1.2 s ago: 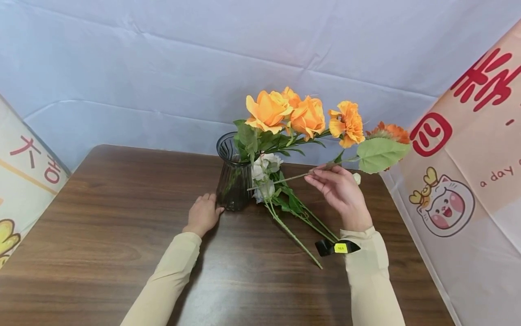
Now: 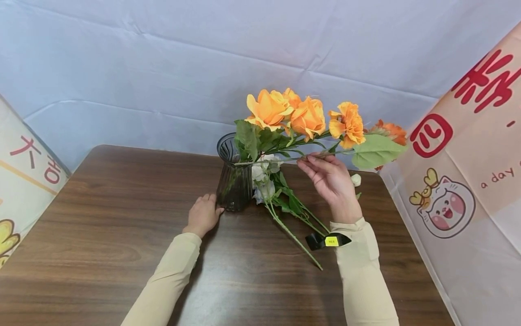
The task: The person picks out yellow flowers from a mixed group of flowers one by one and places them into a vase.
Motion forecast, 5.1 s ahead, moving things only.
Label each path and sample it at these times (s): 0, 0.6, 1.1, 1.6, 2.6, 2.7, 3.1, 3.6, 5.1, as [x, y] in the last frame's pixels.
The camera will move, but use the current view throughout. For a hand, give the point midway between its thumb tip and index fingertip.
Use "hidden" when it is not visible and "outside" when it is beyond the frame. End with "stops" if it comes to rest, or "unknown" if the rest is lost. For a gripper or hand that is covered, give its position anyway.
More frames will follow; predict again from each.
dark orange sunflower with large leaf: [366, 150] [369, 150] [370, 150] [369, 147] [368, 139] [366, 137] [362, 130] [354, 123] [318, 116]
right hand: [319, 157] [316, 156] [312, 153] [310, 150] [305, 145] [304, 145] [299, 144] [292, 143] [271, 148]

